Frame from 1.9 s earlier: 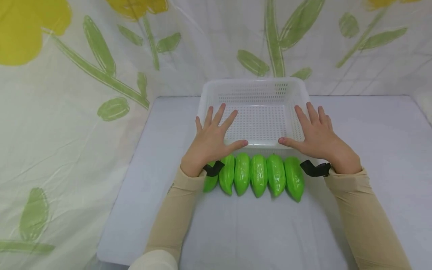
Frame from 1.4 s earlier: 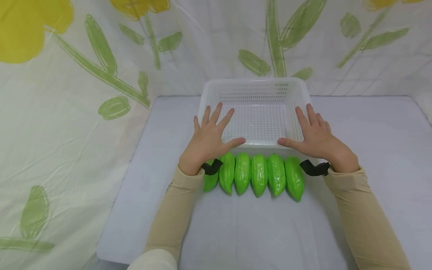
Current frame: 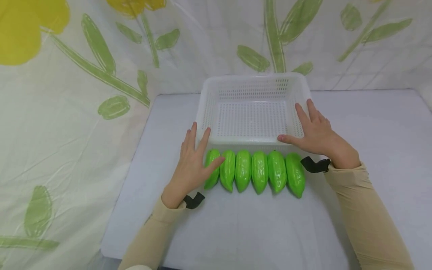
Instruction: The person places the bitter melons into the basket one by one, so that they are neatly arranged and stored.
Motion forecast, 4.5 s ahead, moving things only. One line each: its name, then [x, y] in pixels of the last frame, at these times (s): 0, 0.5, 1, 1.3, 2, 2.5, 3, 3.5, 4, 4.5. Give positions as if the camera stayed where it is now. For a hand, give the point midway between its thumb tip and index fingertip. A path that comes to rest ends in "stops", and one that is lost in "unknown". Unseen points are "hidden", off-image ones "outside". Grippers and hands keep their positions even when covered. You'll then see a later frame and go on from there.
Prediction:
green bitter melon: [212, 169] [212, 169] [212, 169] [212, 169] [212, 169] [213, 165] [212, 164] [212, 163] [204, 160] [198, 157]
left hand: [213, 145] [213, 158] [218, 163] [219, 164] [219, 163] [217, 163] [215, 163] [215, 163] [207, 159] [200, 155]

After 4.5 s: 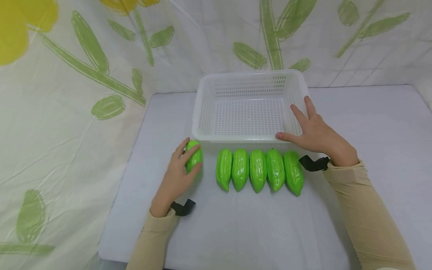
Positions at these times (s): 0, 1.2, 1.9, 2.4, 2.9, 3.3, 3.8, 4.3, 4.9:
green bitter melon: [194, 157] [187, 147] [196, 134] [203, 126] [217, 116] [227, 107] [241, 96] [250, 91] [261, 92]
left hand: [197, 155] [191, 143] [200, 130] [208, 122] [222, 115] [233, 106] [248, 97] [256, 90] [269, 84]

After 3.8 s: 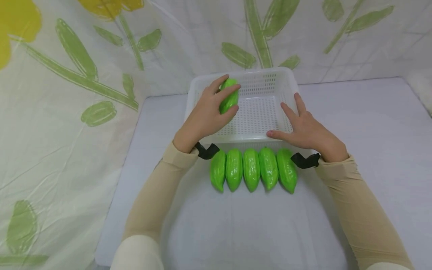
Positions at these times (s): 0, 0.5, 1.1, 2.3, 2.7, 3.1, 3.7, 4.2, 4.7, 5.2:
green bitter melon: [229, 96] [238, 91] [250, 91] [268, 96] [272, 102] [275, 106] stops
left hand: [236, 97] [244, 90] [257, 83] [275, 88] [280, 95] stops

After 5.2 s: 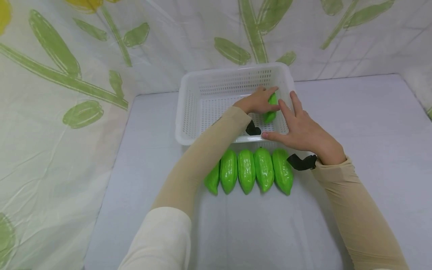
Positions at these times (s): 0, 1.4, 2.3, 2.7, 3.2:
left hand: [278, 97] [276, 95] [275, 94] [271, 88] [268, 85]

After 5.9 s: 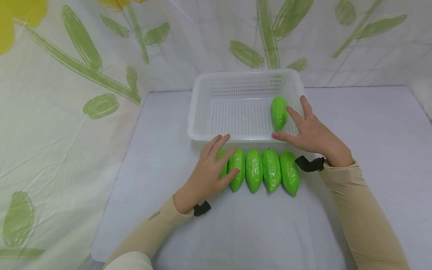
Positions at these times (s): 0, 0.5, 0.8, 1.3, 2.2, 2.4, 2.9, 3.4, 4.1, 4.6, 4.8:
left hand: [236, 159] [231, 167] [231, 166] [230, 166] [226, 164] [226, 165] [225, 165] [224, 164] [227, 166] [231, 164] [232, 163]

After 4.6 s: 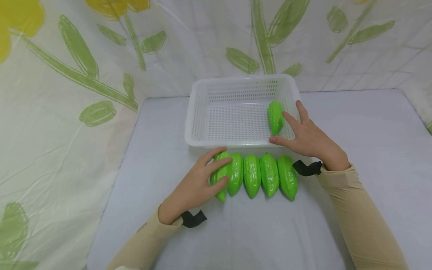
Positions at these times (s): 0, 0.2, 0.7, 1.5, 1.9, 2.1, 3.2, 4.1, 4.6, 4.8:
green bitter melon: [220, 175] [223, 173] [227, 164] [235, 142] [238, 132] [242, 125] [254, 106] [256, 103] [260, 110] [261, 113]
left hand: [228, 169] [230, 168] [233, 158] [241, 136] [244, 125] [248, 119] [261, 97] [261, 95] [266, 103] [267, 106]

